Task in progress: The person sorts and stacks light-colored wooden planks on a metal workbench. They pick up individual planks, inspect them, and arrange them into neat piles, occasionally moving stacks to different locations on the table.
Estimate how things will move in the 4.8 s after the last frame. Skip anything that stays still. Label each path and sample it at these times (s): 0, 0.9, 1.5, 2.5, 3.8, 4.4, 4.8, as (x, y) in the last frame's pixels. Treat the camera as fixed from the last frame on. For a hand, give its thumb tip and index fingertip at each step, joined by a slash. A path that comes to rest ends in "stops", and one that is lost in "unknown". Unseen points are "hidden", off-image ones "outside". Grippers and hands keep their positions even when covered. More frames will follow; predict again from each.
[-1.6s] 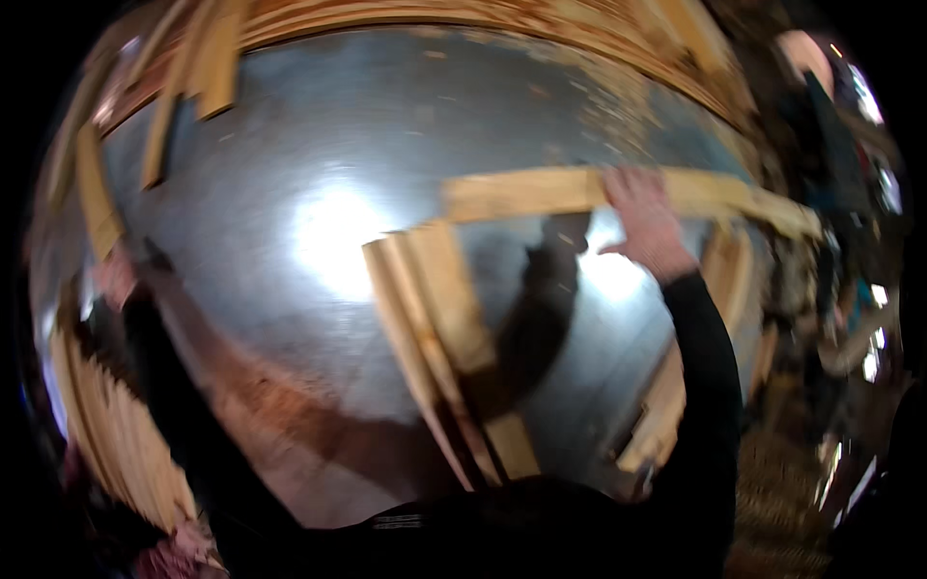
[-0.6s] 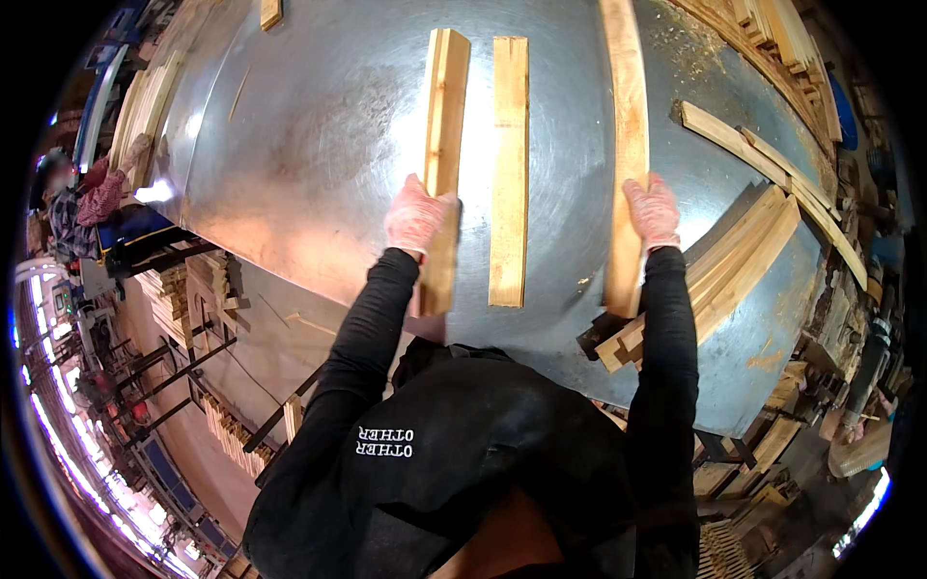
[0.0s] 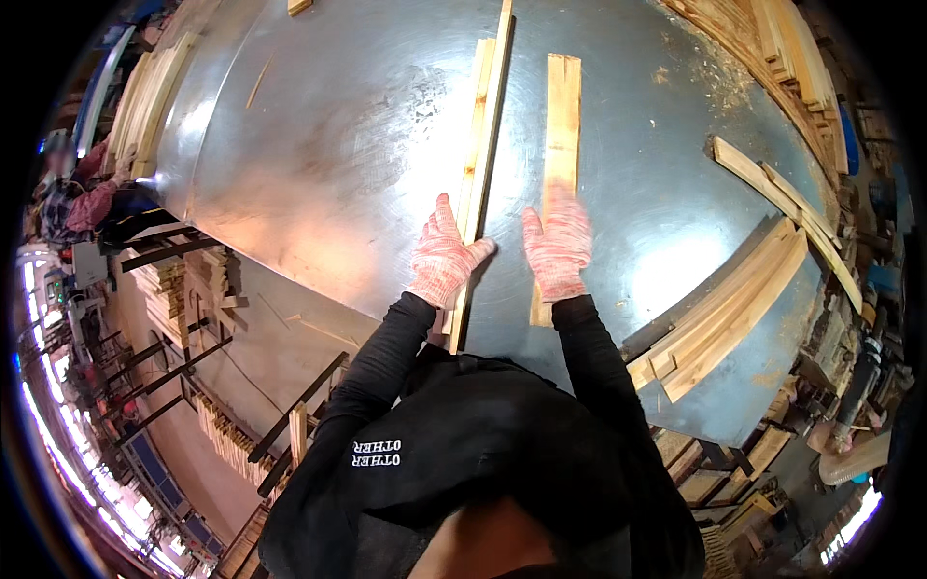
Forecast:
long wooden plank: (485, 166) (444, 171) stops
pair of wooden planks: (468, 174) (417, 187) stops
flat wooden plank: (559, 185) (348, 93) (308, 165) stops
pair of light planks: (720, 304) (718, 288) (657, 237) (468, 177) (470, 187) stops
light wooden plank: hidden hidden hidden (813, 220) (737, 126) (512, 113) (330, 138)
knotty wooden plank: hidden hidden hidden (702, 271) (732, 277) (693, 269) (601, 200)
tan wooden plank: hidden hidden hidden (740, 308) (740, 308) (710, 291) (589, 262)
left hand: (492, 241)/(438, 196) (303, 198)/(284, 186) (581, 267)/(584, 249) (444, 286)/(417, 258) (632, 111)/(647, 56) (463, 188)/(461, 155) (305, 254)/(278, 223)
right hand: (521, 216)/(555, 180) (713, 264)/(766, 282) (657, 286)/(646, 258) (659, 291)/(708, 295) (727, 244)/(768, 255) (647, 309)/(680, 297) (601, 268)/(588, 244)

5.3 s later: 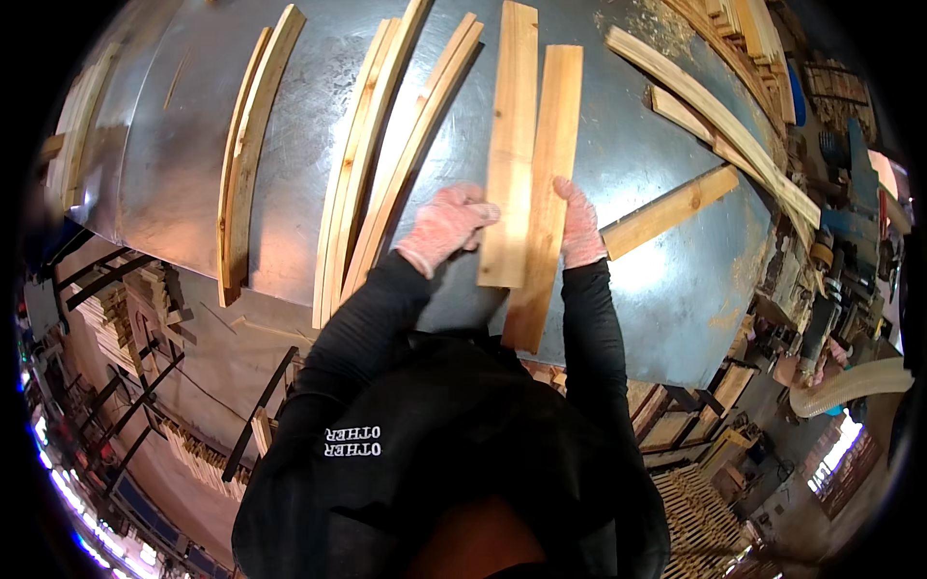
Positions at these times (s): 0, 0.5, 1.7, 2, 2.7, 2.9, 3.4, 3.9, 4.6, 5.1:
knotty wooden plank: (510, 145) (403, 145) stops
tan wooden plank: (549, 195) (515, 128) outside stops
pale wooden plank: (710, 109) (710, 109) (650, 43) (639, 6) (476, 110) (451, 113) (411, 124) stops
knotty wooden plank: hidden hidden hidden hidden (672, 161) (659, 162) (626, 183) (550, 153) (518, 164) (427, 140)
light wooden plank: hidden hidden hidden hidden hidden hidden hidden (687, 139) (585, 174) (585, 141)
left hand: (494, 213)/(484, 204) (453, 283)/(420, 221) outside (609, 85)/(608, 66) (479, 151)/(513, 159) (445, 171)/(484, 181) (519, 236)/(478, 184) (544, 229)/(551, 232) (506, 241)/(494, 225) (557, 272)/(553, 238)
right hand: (563, 182)/(532, 175) (509, 137)/(493, 136) (662, 63)/(667, 23) (708, 49)/(696, 15) (643, 221)/(630, 192) (626, 262)/(637, 218) (626, 218)/(655, 206) (580, 223)/(592, 192) (566, 213)/(549, 202) (587, 190)/(570, 183)

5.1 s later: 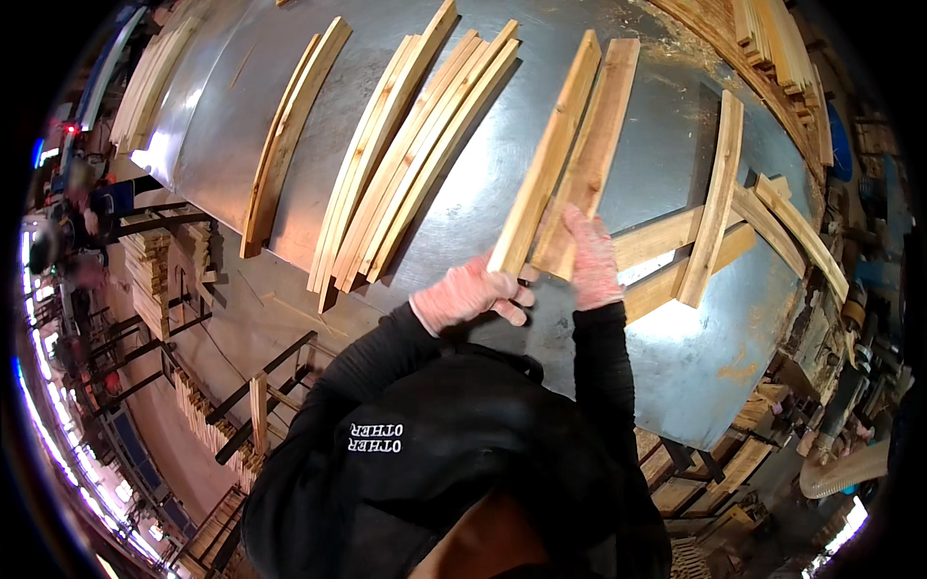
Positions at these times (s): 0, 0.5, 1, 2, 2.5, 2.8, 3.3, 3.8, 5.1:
golden wooden plank: (674, 281) (674, 281) (674, 281) (674, 281) (679, 280) (681, 287) (484, 136) (481, 146) hidden
light wooden plank: (547, 152) outside outside hidden hidden hidden hidden hidden hidden
reddish wooden plank: (591, 159) (561, 167) (473, 123) (463, 136) hidden hidden hidden hidden hidden
light wooden plank: (716, 198) (716, 198) (669, 156) (524, 132) (455, 132) (445, 143) (445, 143) hidden hidden
light wooden plank: hidden hidden (720, 149) (603, 87) hidden hidden hidden hidden hidden
knotty wooden plank: hidden hidden hidden hidden (787, 199) (787, 199) (745, 152) (513, 154) (498, 146)
golden wooden plank: hidden hidden hidden hidden hidden hidden (830, 254) (830, 254) (650, 171)
left hand: (518, 280)/(530, 252) outside/(410, 4) (436, 185)/(432, 139) (514, 210)/(507, 164) (436, 232)/(409, 196) (525, 239)/(502, 195) (446, 232)/(428, 212) (467, 246)/(421, 189) (625, 138)/(664, 185)
right hand: (567, 208)/(558, 203) (511, 259)/(526, 243) (657, 208)/(691, 187) (609, 115)/(619, 110) (679, 253)/(712, 274) (678, 285)/(700, 293) (758, 191)/(772, 170) (500, 221)/(502, 213) (721, 223)/(748, 204)

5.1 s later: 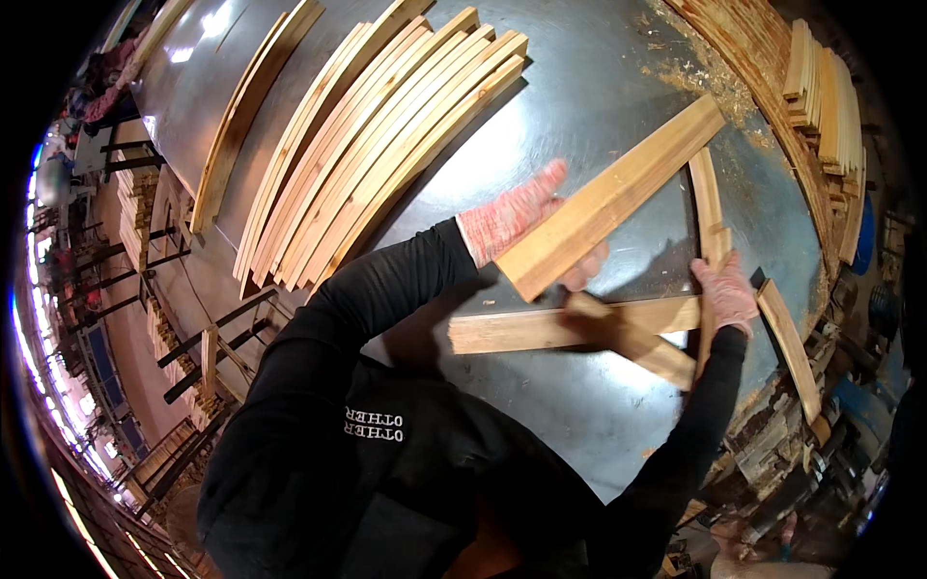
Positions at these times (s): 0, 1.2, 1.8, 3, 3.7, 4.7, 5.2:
wide wooden plank: (572, 326) (572, 326) (572, 326) (572, 326) (638, 254) (483, 118) (460, 136)
golden wooden plank: (616, 195) (256, 115) (232, 116) (234, 141) (234, 141) hidden hidden
brownish wooden plank: (633, 342) (633, 342) (633, 342) (632, 300) (458, 164) hidden hidden
reddish wooden plank: hidden (548, 113) (548, 113) (548, 113) (548, 113) (616, 71) (515, 208)
left hand: (564, 159)/(617, 219) (226, 162)/(284, 122) (249, 186)/(255, 153) (387, 306)/(392, 235) (395, 260)/(386, 223) (401, 244)/(393, 192) (387, 234)/(372, 184)
right hand: (699, 265)/(738, 249) (537, 110)/(584, 130) (346, 164)/(431, 108) (582, 329)/(599, 297) (620, 277)/(660, 253) (623, 140)/(659, 120) (409, 288)/(428, 274)

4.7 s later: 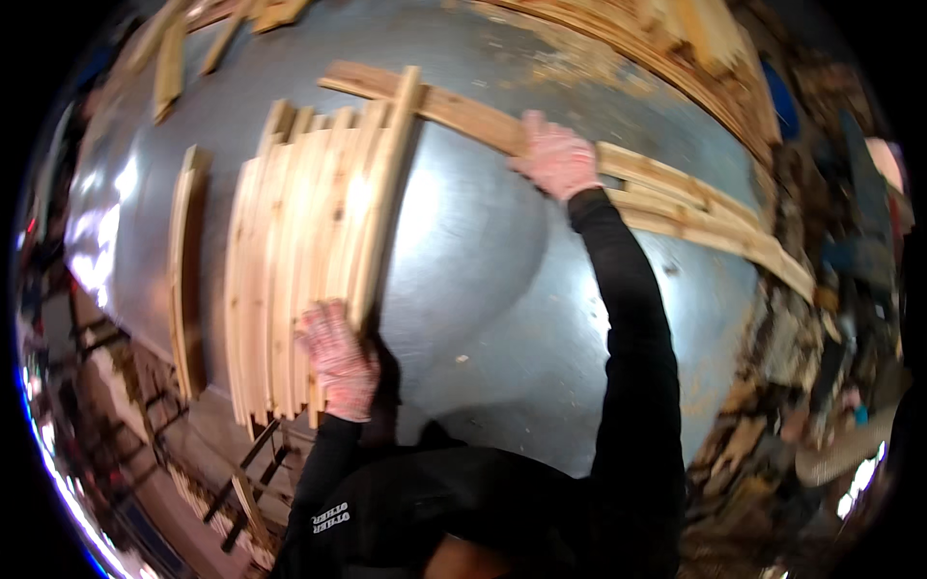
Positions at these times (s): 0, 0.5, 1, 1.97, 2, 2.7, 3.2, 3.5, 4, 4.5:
wide wooden plank: (382, 203) (370, 228) hidden hidden hidden hidden hidden hidden hidden hidden
reddish wooden plank: (463, 116) (432, 283) hidden hidden hidden hidden hidden hidden hidden hidden
pair of wooden planks: (688, 224) (688, 224) (696, 272) (618, 220) (596, 229) (381, 275) (381, 275) (381, 275) hidden hidden
pair of knotty planks: hidden (675, 203) (675, 203) (641, 272) (625, 269) (491, 282) (447, 239) (422, 251) (383, 268) (393, 242)
pair of light planks: hidden hidden hidden (776, 254) (776, 254) (617, 169) (665, 247) (571, 308) (454, 291) (425, 255)
left hand: (363, 343)/(336, 303) (347, 340)/(315, 303) (555, 279)/(547, 208) (579, 271)/(576, 229) (567, 286)/(561, 249) (452, 339)/(504, 334) (444, 354)/(427, 324) (429, 352)/(397, 312) (419, 358)/(377, 323) (385, 344)/(355, 309)
right hand: (512, 161)/(536, 124) (388, 377)/(399, 358) (652, 264)/(668, 270) (634, 290)/(641, 265) (612, 292)/(619, 267) (623, 210)/(652, 177) (625, 266)/(661, 266) (576, 357)/(542, 311) (425, 361)/(438, 341) (409, 290)/(450, 255)

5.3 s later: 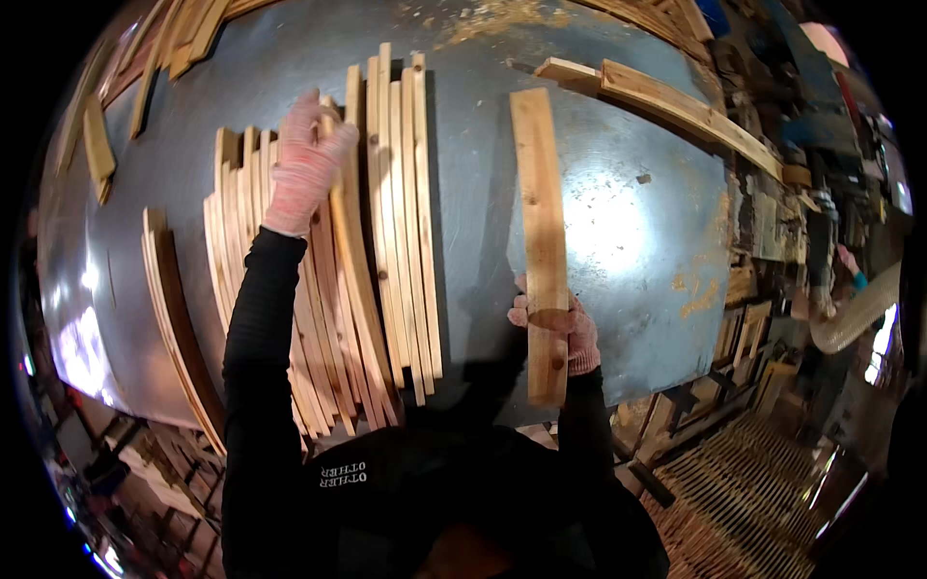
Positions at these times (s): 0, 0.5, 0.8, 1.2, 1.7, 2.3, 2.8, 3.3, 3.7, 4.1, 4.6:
tan wooden plank: (543, 243) (423, 233) (412, 242) hidden hidden hidden hidden hidden hidden hidden hidden
long light plank: (352, 261) (212, 226) (257, 278) (181, 364) (182, 301) (219, 405) (219, 405) hidden hidden hidden hidden
long knotty plank: hidden (363, 332) (363, 332) (363, 332) (363, 332) (376, 298) (376, 399) (717, 406) (619, 421) (642, 360) hidden
right hand: (555, 316)/(536, 267) (426, 290)/(440, 228) (248, 220)/(253, 189) (383, 179)/(393, 142) (444, 246)/(473, 230) (339, 77)/(344, 45) (455, 293)/(385, 230) (633, 436)/(636, 433) (586, 426)/(577, 426) (616, 367)/(602, 367) (615, 374)/(623, 371)

